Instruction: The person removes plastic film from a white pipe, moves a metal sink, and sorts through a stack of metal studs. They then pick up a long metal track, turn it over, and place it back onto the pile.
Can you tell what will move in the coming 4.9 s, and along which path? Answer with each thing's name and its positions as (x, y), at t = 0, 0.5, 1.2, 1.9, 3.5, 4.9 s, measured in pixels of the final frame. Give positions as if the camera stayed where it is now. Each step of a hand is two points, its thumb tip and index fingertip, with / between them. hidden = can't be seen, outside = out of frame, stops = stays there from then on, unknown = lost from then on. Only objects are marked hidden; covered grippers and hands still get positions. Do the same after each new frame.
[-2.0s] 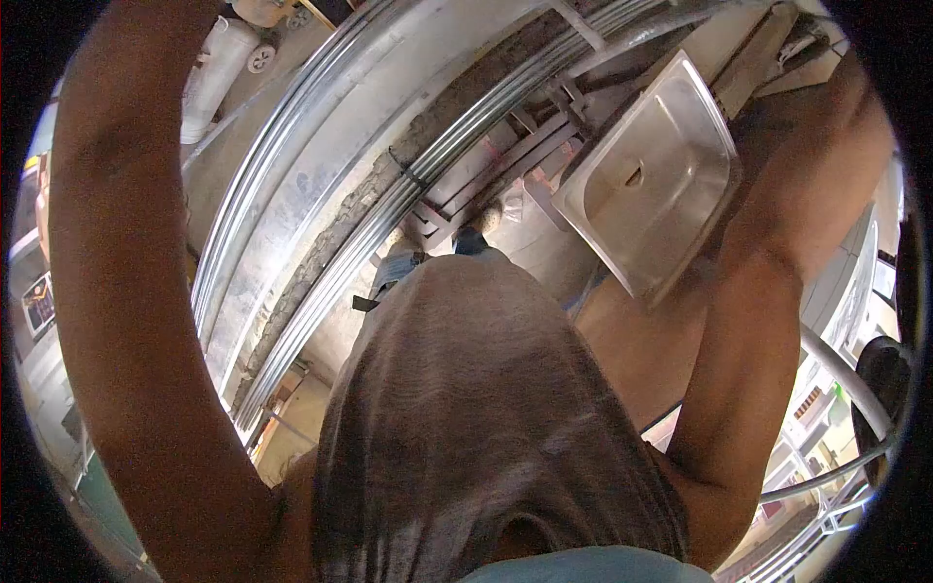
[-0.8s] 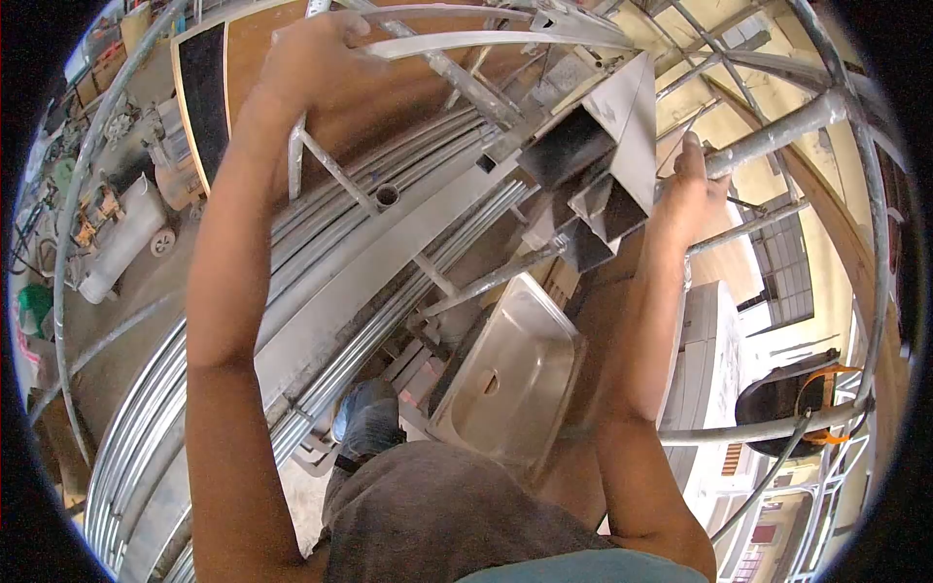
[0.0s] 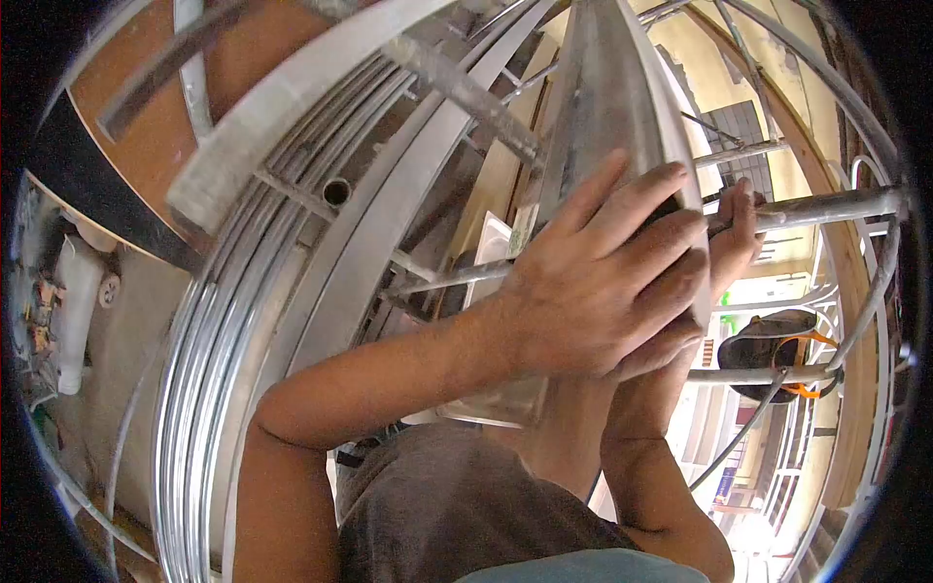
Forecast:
left hand: (690, 333)/(677, 266) outside outside outside (230, 462)/(182, 412) outside
right hand: (748, 191)/(735, 194) (735, 181)/(733, 193) (729, 180)/(730, 193) (726, 182)/(724, 198) (737, 185)/(739, 177) outside

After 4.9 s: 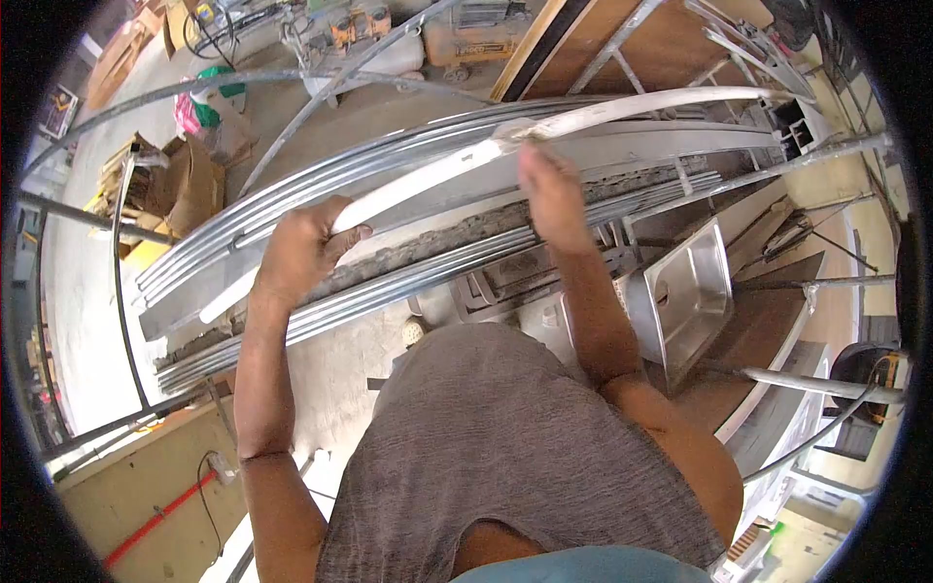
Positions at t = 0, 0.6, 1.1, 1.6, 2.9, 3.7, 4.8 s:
long white pipe: (474, 154) (457, 165) (421, 201) (423, 213) (411, 188) (375, 197) (389, 205)
clear plastic film: (510, 134) (406, 186) (406, 205) (525, 205) (487, 274) (443, 224) (379, 215)
left hand: (366, 232)/(356, 213) (358, 244)/(342, 221) (359, 237)/(349, 224) (373, 272)/(348, 248) (333, 219)/(330, 227) (328, 234)/(310, 223) (338, 242)/(334, 229)
right hand: (527, 150)/(516, 162) (539, 187)/(532, 181) (414, 217)/(403, 189) (562, 147)/(543, 149) (462, 191)/(458, 190) (395, 189)/(377, 181) (375, 232)/(383, 204)

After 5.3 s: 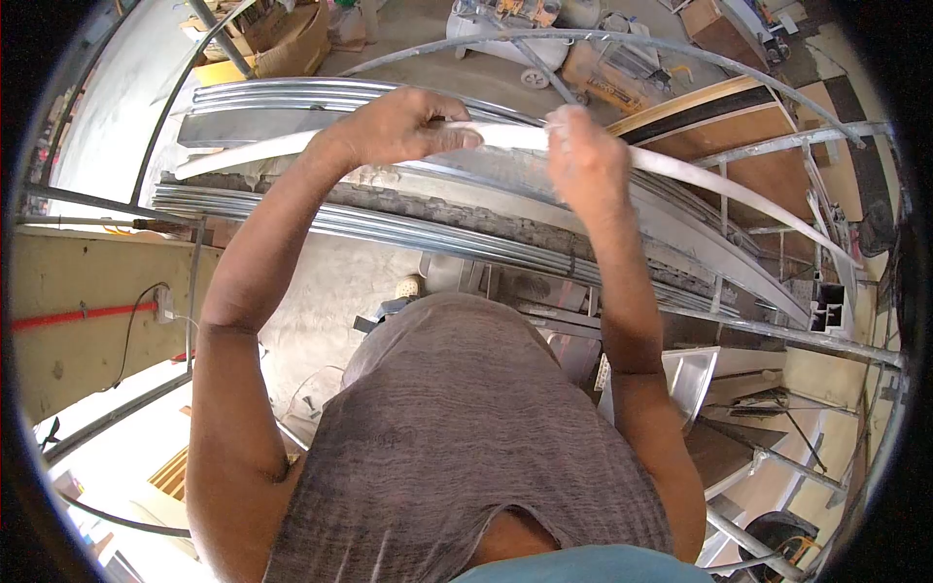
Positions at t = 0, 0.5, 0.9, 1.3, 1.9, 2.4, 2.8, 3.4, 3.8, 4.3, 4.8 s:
long white pipe: (518, 137) (505, 131) (521, 165) (532, 152) (511, 154) (539, 140) (530, 152) (520, 147) (508, 193) (493, 159) (532, 171)
clear plastic film: (561, 138) (644, 204) (558, 256) (551, 261) (550, 243) (570, 268) (525, 248) (628, 220) (511, 164) (489, 142) (511, 158)
left hand: (474, 147)/(462, 136) (453, 132)/(442, 121) (475, 145)/(467, 162) (500, 149)/(503, 146) (477, 186)/(487, 155) (475, 153)/(469, 140) (485, 160)/(476, 163) (458, 171)/(467, 145) (506, 195)/(497, 104) (491, 162)/(482, 141) (495, 177)/(489, 97)
right hand: (559, 130)/(562, 120) (647, 141)/(644, 148) (546, 192)/(549, 202) (542, 198)/(530, 189) (529, 184)/(528, 164) (553, 206)/(547, 205) (512, 183)/(503, 185) (641, 150)/(639, 135) (518, 115)/(522, 113) (479, 104)/(492, 122) (507, 117)/(510, 126)

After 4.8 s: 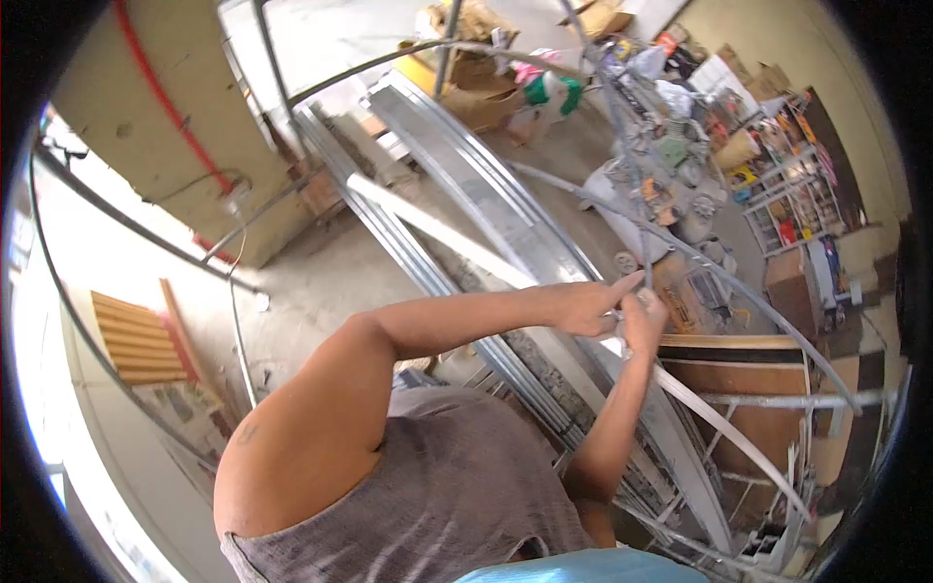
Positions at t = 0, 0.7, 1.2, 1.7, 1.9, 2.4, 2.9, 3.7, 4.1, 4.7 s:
long white pipe: (605, 335) (601, 326) (578, 324) (587, 323) (583, 318) (584, 314) (584, 314) (588, 311) (509, 279) (464, 273)
clear plastic film: (621, 318) (617, 339) (606, 323) (614, 338) (612, 346) (627, 316) (614, 314) (309, 205) (281, 398) (208, 389)
left hand: (610, 324)/(638, 272) (628, 310)/(626, 295) (603, 312)/(608, 301) (609, 329)/(622, 312) (616, 328)/(620, 318) (600, 304)/(605, 297) (603, 311)/(605, 301) (314, 237)/(319, 246) (278, 383)/(286, 392) (210, 387)/(206, 394)
right hand: (634, 290)/(626, 296) (649, 284)/(632, 310) (629, 298)/(629, 304) (637, 277)/(612, 311) (630, 284)/(608, 317) (642, 354)/(639, 344) (607, 320)/(612, 303) (604, 328)/(623, 318) (552, 316)/(576, 314) (512, 313)/(536, 310)

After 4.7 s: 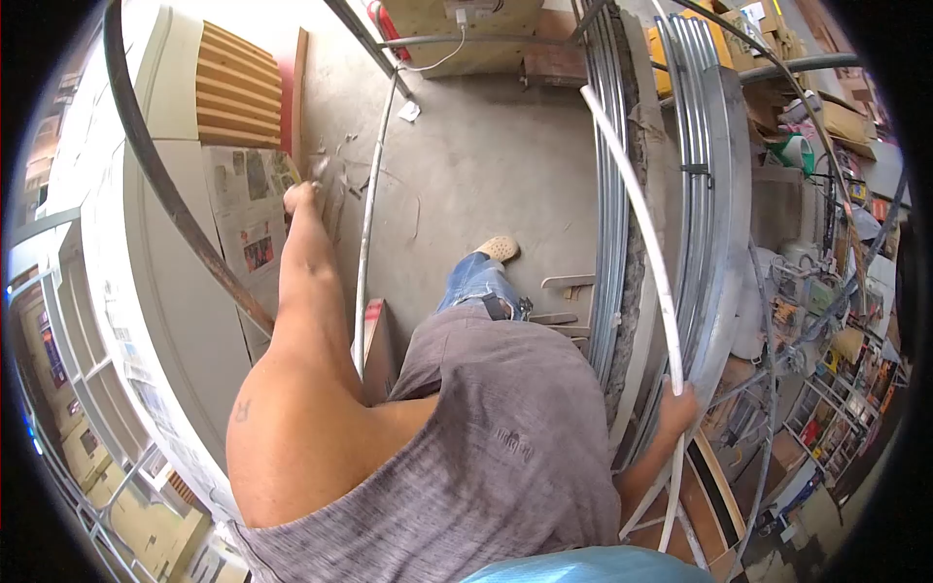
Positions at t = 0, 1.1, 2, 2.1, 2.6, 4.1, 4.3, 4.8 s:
long white pipe: (668, 313) (675, 323) (690, 329) (688, 322) (685, 304) (822, 288) (829, 212) (776, 107)
clear plastic film: (309, 187) (342, 133) (271, 153) (279, 154) (309, 130) hidden hidden hidden
left hand: (313, 187)/(303, 191) (351, 127)/(344, 124) (302, 130)/(292, 138) (314, 128)/(301, 133) (320, 102)/(314, 119) (825, 201)/(820, 210) (813, 156)/(812, 161) (789, 81)/(787, 87)
right hand: (668, 377)/(680, 388) (673, 375)/(685, 380) (683, 350)/(697, 354) (683, 346)/(697, 351) (680, 345)/(695, 348) (775, 487)/(775, 488) (770, 527)/(776, 515) (843, 188)/(840, 183)

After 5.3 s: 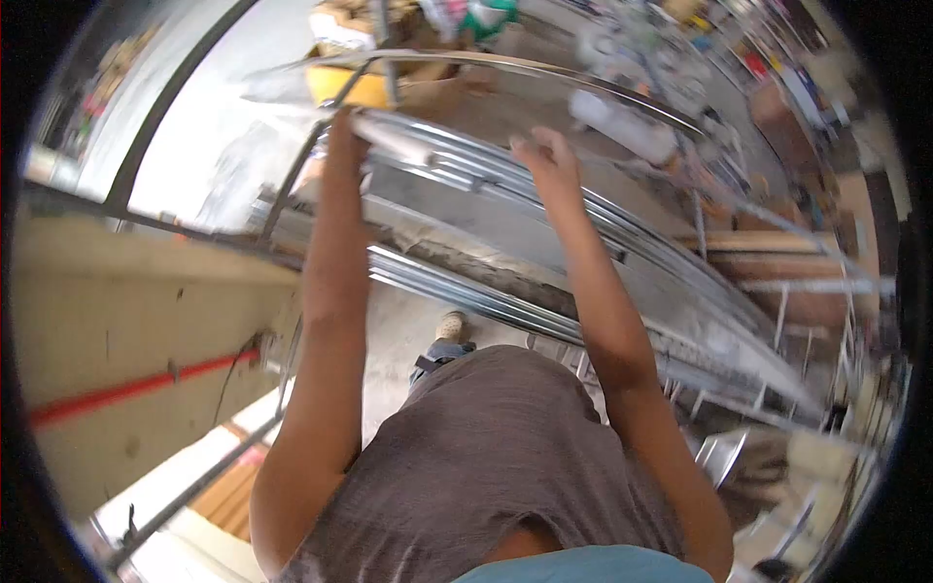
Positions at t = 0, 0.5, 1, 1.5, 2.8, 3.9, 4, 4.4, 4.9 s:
long white pipe: (357, 124) (340, 140) hidden hidden hidden hidden hidden hidden hidden
long shiny metal track: (532, 67) (532, 67) (658, 68) (810, 215) (798, 311) (778, 323) (764, 319) (753, 321) (760, 314)
left hand: (343, 106)/(353, 108) (309, 153)/(305, 146) (338, 48)/(321, 26) (414, 35)/(412, 25) (637, 174)/(632, 152) (573, 164)/(524, 161) (561, 187)/(517, 178) (670, 267)/(671, 246) (757, 285)/(759, 268)
right hand: (514, 145)/(532, 133) (605, 67)/(572, 65) unknown

